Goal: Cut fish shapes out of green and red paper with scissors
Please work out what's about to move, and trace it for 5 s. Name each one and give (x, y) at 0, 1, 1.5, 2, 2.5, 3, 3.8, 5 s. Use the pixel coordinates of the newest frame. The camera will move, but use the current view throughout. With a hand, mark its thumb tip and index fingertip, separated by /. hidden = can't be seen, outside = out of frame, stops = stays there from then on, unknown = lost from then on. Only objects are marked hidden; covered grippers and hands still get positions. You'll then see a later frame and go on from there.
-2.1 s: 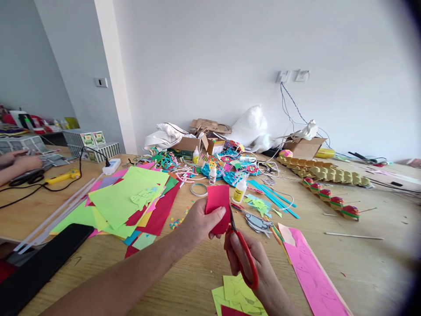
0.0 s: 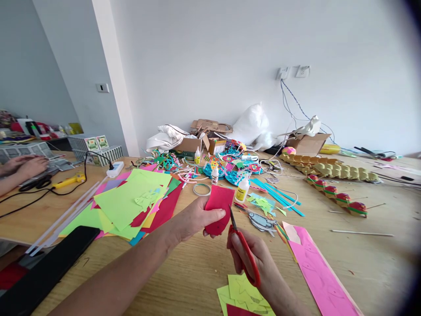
red paper fish cutout: (219, 207) (218, 210) (218, 210) (217, 207) (221, 207) (222, 208) (221, 211) (213, 217)
left hand: (227, 212)/(224, 216) (225, 216)/(220, 217) (226, 217)/(221, 216) (224, 206)/(223, 203) (230, 204)/(229, 205) (230, 204)/(229, 204) (230, 208)/(228, 207) (223, 207)/(223, 207)

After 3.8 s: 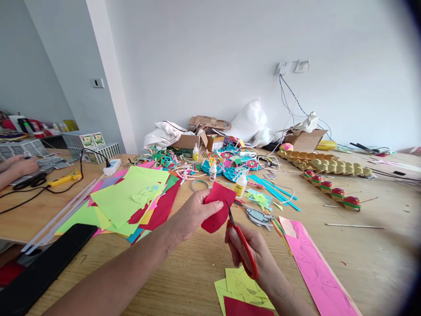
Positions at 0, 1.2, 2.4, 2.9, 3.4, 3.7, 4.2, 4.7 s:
red paper fish cutout: (218, 206) (210, 212) (225, 222) (228, 222) (234, 224) (236, 224) (234, 226) (235, 228)
red-handled scissors: (239, 239) (234, 242) (244, 250) (247, 254) (248, 258) (249, 259) (248, 261) (248, 262)
left hand: (227, 203)/(225, 202) (220, 202)/(220, 202) (233, 208)/(230, 204) (230, 205)/(232, 211) (231, 207)/(230, 216) (232, 208)/(230, 218) (230, 208)/(232, 217) (230, 209)/(235, 216)
right hand: (226, 225)/(227, 246) (221, 230)/(226, 251) (226, 229)/(230, 258) (228, 230)/(231, 259) (228, 231)/(225, 248) (226, 232)/(226, 249) (228, 232)/(221, 248) (226, 236)/(224, 254)

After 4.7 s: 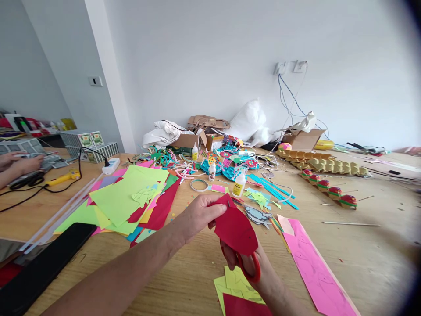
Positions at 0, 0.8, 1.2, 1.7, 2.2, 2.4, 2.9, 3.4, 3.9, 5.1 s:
red paper fish cutout: (234, 226) (239, 223) (239, 225) (237, 226) (239, 226) (240, 225) (240, 228) (236, 229) (235, 232) (212, 223)
red-handled scissors: (247, 260) (247, 258) (248, 259) (248, 261) (248, 260) (248, 261) (249, 263) (248, 265) (250, 268) (252, 219)
left hand: (230, 208)/(234, 215) (230, 206)/(230, 217) (228, 206)/(229, 214) (228, 207)/(232, 214) (230, 206)/(230, 215) (230, 206)/(229, 215) (231, 205)/(231, 218) (229, 205)/(230, 217) (228, 206)/(228, 220) (217, 203)/(209, 205)
right hand: (226, 234)/(224, 252) (225, 226)/(223, 244) (226, 230)/(228, 253) (227, 232)/(226, 252) (227, 228)/(232, 258) (225, 227)/(234, 256) (226, 226)/(220, 243) (225, 231)/(221, 246) (225, 228)/(224, 250) (235, 217)/(237, 219)

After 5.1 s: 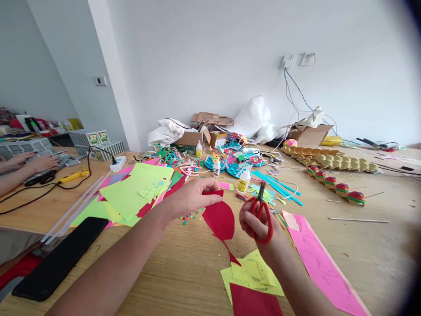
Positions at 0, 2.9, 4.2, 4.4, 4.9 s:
red paper fish cutout: (219, 218) (215, 179) (211, 181) stops
red-handled scissors: (259, 214) (255, 195) (247, 228) stops
left hand: (224, 199)/(216, 201) (229, 182)/(225, 196) (229, 187)/(232, 197) stops
right hand: (241, 212)/(243, 214) (235, 190)/(240, 190) (231, 210)/(231, 234) stops

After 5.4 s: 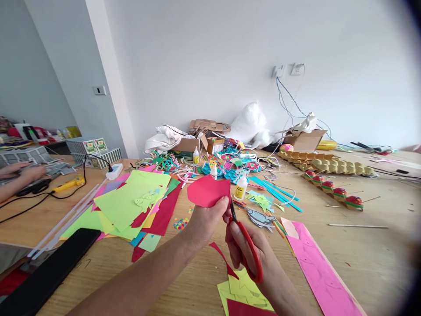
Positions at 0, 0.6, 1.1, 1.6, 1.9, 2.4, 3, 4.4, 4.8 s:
red paper fish cutout: (209, 191) (212, 191) (212, 191) (214, 193) (215, 192) (215, 192) (218, 190) stops
left hand: (227, 198)/(229, 209) (229, 200)/(232, 211) (230, 202)/(232, 210) (232, 203)/(234, 211) (232, 205)/(235, 213) (232, 206)/(234, 213) (229, 206)/(230, 210) (229, 202)/(229, 209) (228, 202)/(230, 212)
right hand: (227, 219)/(228, 245) (228, 221)/(233, 248) (229, 223)/(234, 250) (232, 226)/(234, 252) (233, 227)/(236, 254) (232, 227)/(238, 256) (228, 229)/(234, 253) (228, 227)/(235, 250) (230, 227)/(233, 249)

